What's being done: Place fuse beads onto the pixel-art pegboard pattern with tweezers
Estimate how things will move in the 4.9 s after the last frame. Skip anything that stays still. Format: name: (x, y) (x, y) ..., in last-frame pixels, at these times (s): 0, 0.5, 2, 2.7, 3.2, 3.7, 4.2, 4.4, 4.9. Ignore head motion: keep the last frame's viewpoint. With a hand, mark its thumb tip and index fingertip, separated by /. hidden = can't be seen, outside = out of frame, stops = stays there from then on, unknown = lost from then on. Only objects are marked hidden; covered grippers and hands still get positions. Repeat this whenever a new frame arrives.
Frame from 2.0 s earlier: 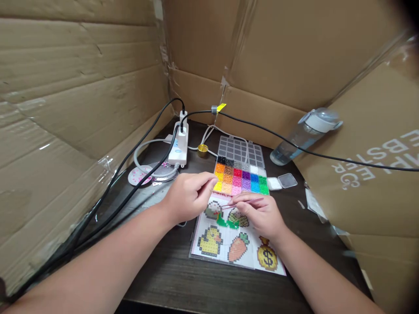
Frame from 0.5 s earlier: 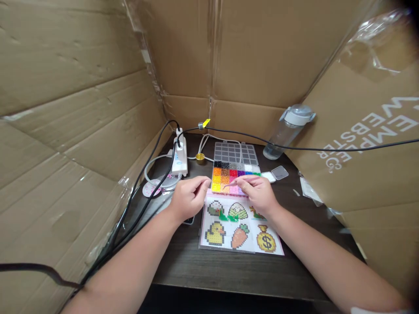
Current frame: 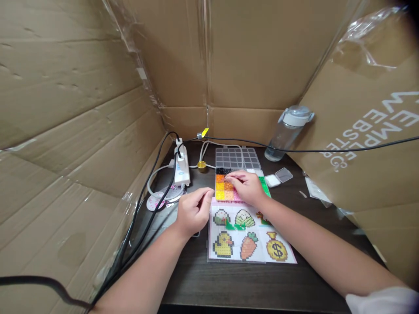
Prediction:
pink tweezers: (235, 177) (244, 210) (241, 215) (241, 215) (242, 216) (243, 210) (235, 176) (233, 180) (240, 204)
right hand: (228, 178)/(225, 179) (241, 211)/(238, 212) (237, 217)/(234, 219) (238, 216)/(234, 218) (237, 217)/(234, 219) (240, 209)/(237, 212) (234, 174)/(230, 177) (227, 180)/(225, 181) (239, 203)/(236, 204)

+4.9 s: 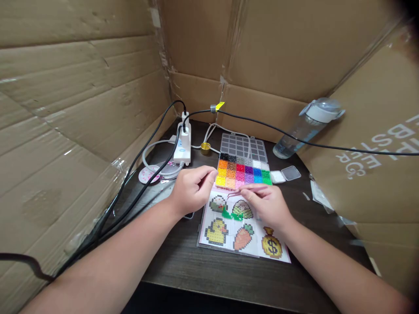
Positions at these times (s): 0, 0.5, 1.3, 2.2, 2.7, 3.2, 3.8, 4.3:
pink tweezers: (243, 191) (240, 200) (241, 201) (241, 201) (241, 201) (243, 160) (245, 191) (241, 200)
right hand: (241, 190)/(238, 191) (238, 201)/(234, 203) (236, 201)/(233, 202) (236, 203)/(233, 205) (238, 201)/(234, 201) (238, 160)/(234, 164) (243, 188)/(238, 191) (238, 200)/(234, 200)

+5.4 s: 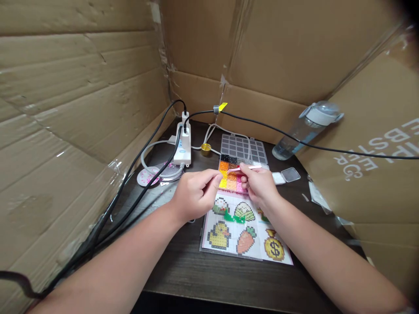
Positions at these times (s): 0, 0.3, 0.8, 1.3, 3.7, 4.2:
pink tweezers: (242, 169) (249, 168) (245, 203) (243, 204) (250, 162) (244, 199)
right hand: (239, 163)/(239, 171) (247, 162)/(243, 169) (242, 203)/(238, 203) (240, 203)/(236, 204) (251, 157)/(240, 164) (238, 198)/(234, 200)

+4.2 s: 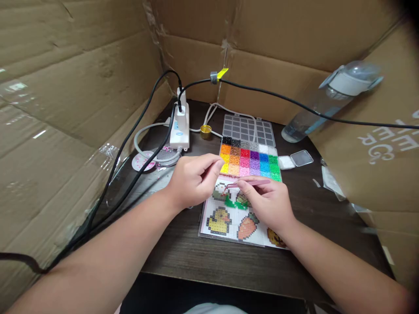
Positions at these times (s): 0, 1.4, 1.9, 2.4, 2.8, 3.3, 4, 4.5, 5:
pink tweezers: (245, 184) (239, 189) (238, 190) (236, 191) (246, 183) (261, 141) (263, 147) (259, 147) (267, 146)
right hand: (238, 183)/(233, 185) (235, 186)/(232, 181) (235, 186)/(231, 182) (233, 187)/(228, 183) (242, 179)/(240, 174) (261, 137)/(261, 133) (262, 142)/(262, 140) (259, 145)/(258, 141) (264, 144)/(265, 140)

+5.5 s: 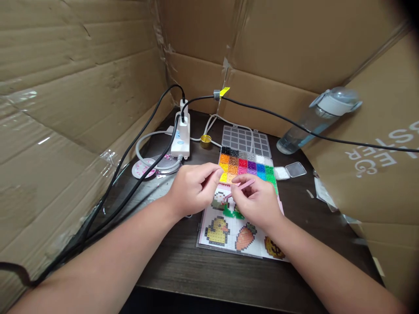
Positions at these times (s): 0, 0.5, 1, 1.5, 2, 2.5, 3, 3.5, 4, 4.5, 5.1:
pink tweezers: (240, 188) (237, 190) (237, 190) (236, 191) (265, 152) (261, 155) (257, 169) (241, 190) (241, 190) (240, 190) (271, 152)
right hand: (233, 185)/(231, 185) (232, 188)/(230, 187) (233, 188)/(229, 188) (232, 189)/(227, 188) (262, 150)/(261, 147) (258, 151)/(258, 150) (252, 166)/(253, 164) (235, 190)/(232, 190) (234, 191)/(232, 191) (234, 191)/(231, 192) (265, 147)/(267, 147)

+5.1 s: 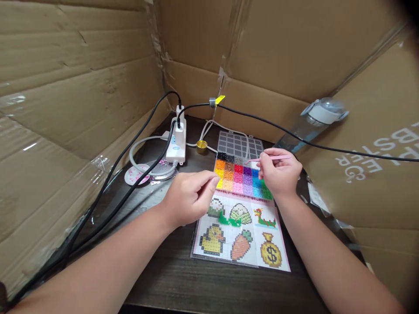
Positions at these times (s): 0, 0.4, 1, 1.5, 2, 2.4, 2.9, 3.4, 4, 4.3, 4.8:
pink tweezers: (266, 159) (258, 163) (265, 205) (267, 205) (263, 205) (262, 206) (262, 206) (280, 189) (285, 167) (296, 169) (292, 173)
left hand: (217, 182)/(219, 187) (217, 182)/(220, 186) (218, 184)/(220, 188) (216, 179)/(218, 181) (215, 178)/(218, 180) (216, 178)/(219, 180) (215, 178)/(219, 180) (214, 177)/(218, 179) (214, 172)/(216, 174) stops
right hand: (260, 154)/(262, 154) (254, 160)/(254, 160) (257, 205)/(257, 199) (263, 207)/(256, 209) (258, 208)/(253, 210) (257, 207)/(251, 210) (257, 207)/(251, 212) (278, 186)/(271, 189) (286, 165)/(278, 168) (296, 166)/(284, 168) (287, 166)/(282, 174)

